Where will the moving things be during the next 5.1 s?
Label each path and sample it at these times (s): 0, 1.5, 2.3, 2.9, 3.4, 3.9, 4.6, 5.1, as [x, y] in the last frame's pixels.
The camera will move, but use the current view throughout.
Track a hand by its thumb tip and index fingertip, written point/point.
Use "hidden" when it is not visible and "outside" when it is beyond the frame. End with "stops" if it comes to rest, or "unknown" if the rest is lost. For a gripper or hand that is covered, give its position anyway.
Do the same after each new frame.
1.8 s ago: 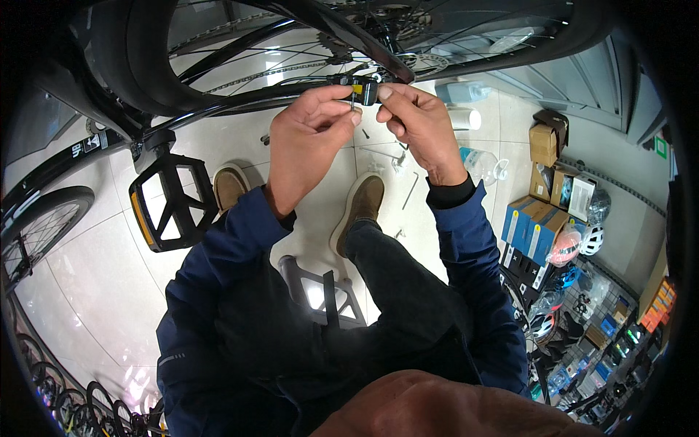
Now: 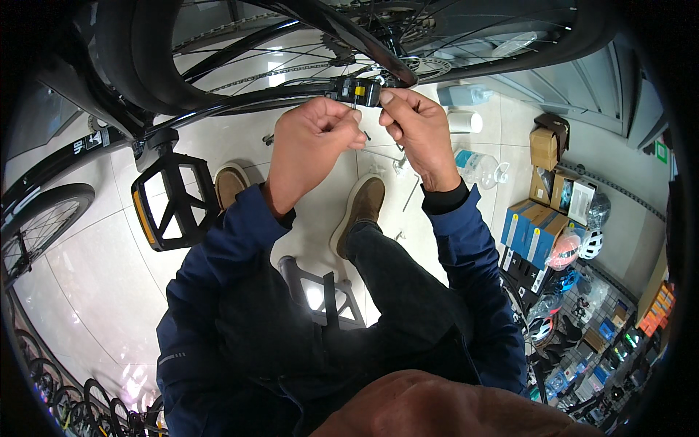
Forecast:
long silver hex key: [379, 154] [379, 154] [379, 154] [379, 154] [364, 150] [356, 183] [353, 138] [353, 137]
left hand: [355, 118]/[355, 118] [355, 112]/[343, 94] [358, 115]/[349, 94] [361, 112]/[352, 112] [358, 107]/[359, 113] [329, 121]/[329, 122] [330, 118]/[347, 111] [331, 118]/[346, 112]
right hand: [384, 97]/[377, 96] [385, 98]/[378, 95] [385, 101]/[379, 91] [384, 102]/[377, 92] [368, 157]/[364, 151] [352, 178]/[338, 176] [354, 130]/[341, 127] [355, 130]/[342, 129]

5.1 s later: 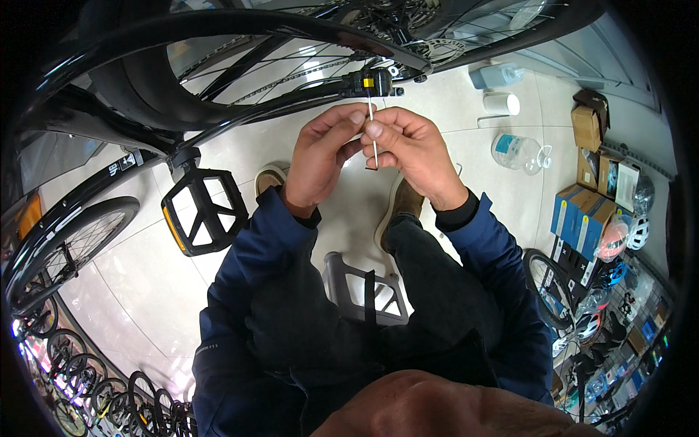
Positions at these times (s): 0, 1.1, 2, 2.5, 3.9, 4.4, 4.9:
left hand: [351, 116]/[367, 107] [361, 106]/[373, 106] [367, 114]/[381, 115] [371, 112]/[382, 115] [370, 109]/[377, 107] [375, 113]/[381, 111] [376, 120]/[383, 119]
right hand: [376, 125]/[364, 125] [372, 146]/[361, 141] [377, 139]/[359, 140] [376, 156]/[366, 151] [381, 156]/[365, 147] [367, 166]/[375, 155] [371, 148]/[362, 153]

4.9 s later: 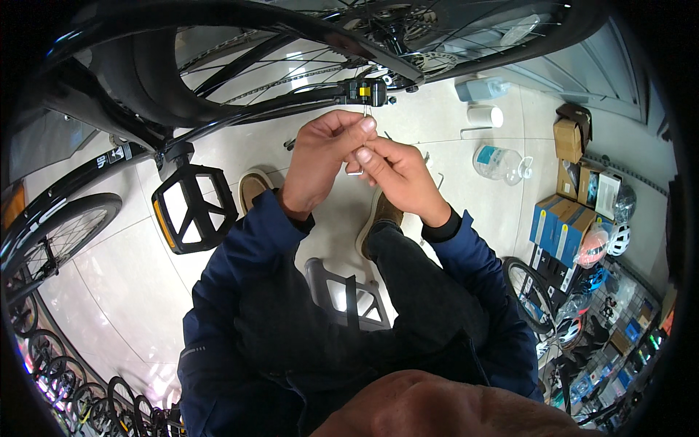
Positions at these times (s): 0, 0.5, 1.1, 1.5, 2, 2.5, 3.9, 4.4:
long silver hex key: [364, 139] [405, 153] [431, 122] [420, 120] [358, 149] [360, 138] [346, 128] [347, 127]
left hand: [367, 126]/[372, 126] [321, 139]/[324, 135] [342, 133]/[334, 120] [338, 133]/[332, 122] [345, 157]/[348, 142] [344, 151]/[343, 141] unknown
right hand: [361, 153]/[351, 159] [414, 152]/[405, 153] [410, 124]/[402, 116] [401, 122]/[394, 115] [378, 148]/[380, 141] [372, 125]/[365, 135] [366, 116]/[354, 129] [369, 113]/[358, 129]

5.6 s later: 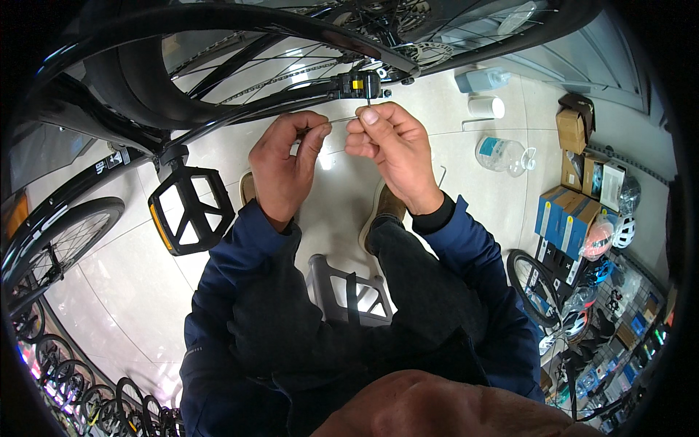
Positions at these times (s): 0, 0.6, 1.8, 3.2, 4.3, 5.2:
long silver hex key: [339, 120] [368, 165] [396, 171] hidden hidden hidden
left hand: [324, 129]/[319, 121] [324, 142]/[321, 133] [314, 167]/[314, 162] [182, 358]/[166, 343] [381, 338]/[365, 308] [420, 319]/[401, 292]
right hand: [372, 114]/[358, 113] [376, 158]/[372, 160] [429, 208]/[430, 206] [507, 267]/[513, 239] [621, 214]/[614, 199] unknown

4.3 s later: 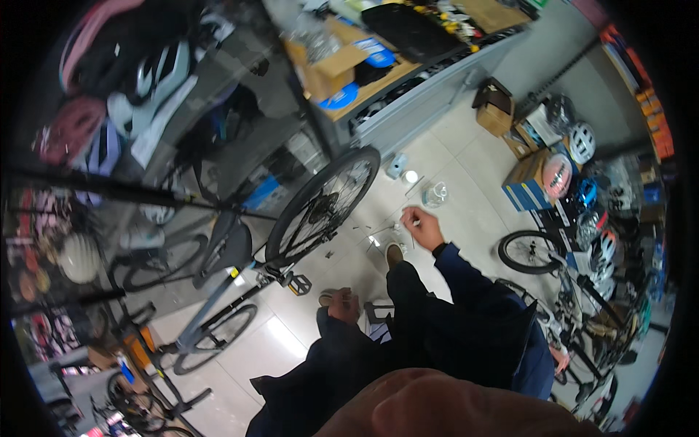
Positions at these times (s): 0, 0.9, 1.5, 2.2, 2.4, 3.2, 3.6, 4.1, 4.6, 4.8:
left hand: [357, 299]/[347, 291] [359, 287]/[352, 283] [345, 264]/[345, 262] [345, 249]/[346, 246] [339, 240]/[340, 238] [334, 236]/[335, 235] stops
right hand: [405, 218]/[405, 213] [446, 22]/[445, 23] [353, 243]/[350, 240] [357, 246]/[355, 242] [351, 237]/[352, 232] [346, 231]/[349, 229] [346, 232]/[348, 229] [346, 231]/[348, 229] [344, 232]/[344, 228] [345, 226]/[341, 227]

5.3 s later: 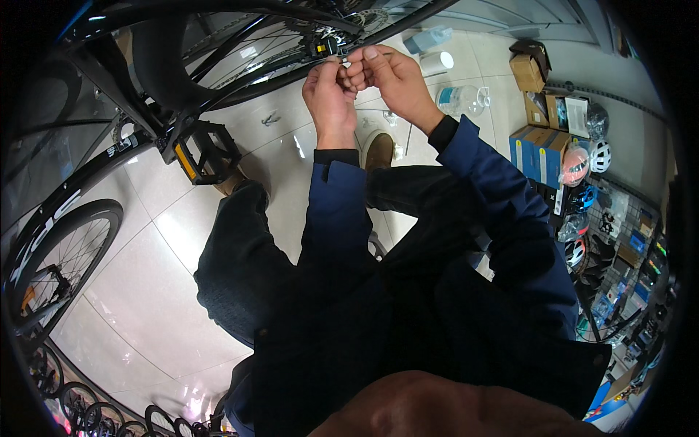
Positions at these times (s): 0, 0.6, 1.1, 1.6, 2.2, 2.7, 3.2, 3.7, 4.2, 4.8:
small dark hex key: [354, 61] [334, 66] [323, 72] [337, 85] [337, 75] [335, 69] [333, 65] [331, 71] hidden hidden
left hand: [332, 57]/[334, 68] [324, 62]/[341, 60] [320, 77]/[329, 74] [325, 80]/[338, 76] [331, 75]/[338, 66] [331, 73]/[338, 66] [333, 70]/[336, 68] [330, 70]/[332, 71] [322, 69]/[325, 65] [344, 87]/[324, 87]
right hand: [370, 51]/[351, 58] [346, 73]/[339, 62] [334, 79]/[321, 65] [344, 98]/[336, 103] [342, 91]/[334, 96] [342, 89]/[334, 93] [339, 93]/[335, 92] [332, 93]/[331, 95] [327, 78]/[322, 84] [320, 68]/[317, 78]

